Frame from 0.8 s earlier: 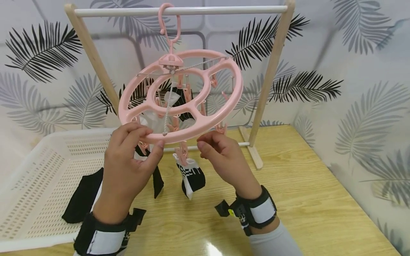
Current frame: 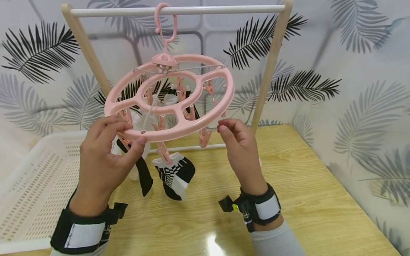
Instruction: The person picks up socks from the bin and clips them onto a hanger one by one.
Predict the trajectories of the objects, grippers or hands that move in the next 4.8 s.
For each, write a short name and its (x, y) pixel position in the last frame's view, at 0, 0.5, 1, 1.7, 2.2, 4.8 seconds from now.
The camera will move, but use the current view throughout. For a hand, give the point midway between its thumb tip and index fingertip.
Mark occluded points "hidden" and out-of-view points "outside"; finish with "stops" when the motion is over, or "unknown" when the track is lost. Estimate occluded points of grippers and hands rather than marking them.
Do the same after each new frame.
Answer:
pink round clip hanger: (169, 97) (170, 97) (172, 97) (168, 95) (179, 92) (178, 91)
right hand: (219, 126) (206, 130) (200, 135) (197, 139) stops

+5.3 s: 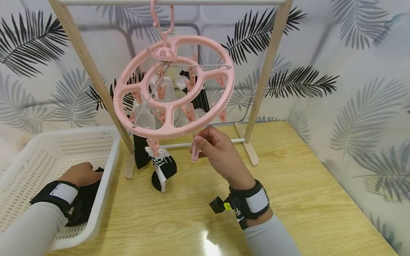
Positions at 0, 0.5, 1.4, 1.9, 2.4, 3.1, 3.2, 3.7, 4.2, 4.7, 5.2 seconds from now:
plain black sock: (86, 199) (85, 199) (93, 158) (135, 169) (189, 187) (198, 174) (197, 176) (195, 178) (196, 177) (192, 176) (195, 171)
left hand: (108, 169) (100, 174) (100, 144) (141, 163) (191, 173) (196, 163) (196, 162) (196, 162) (195, 161) (194, 158) (189, 155)

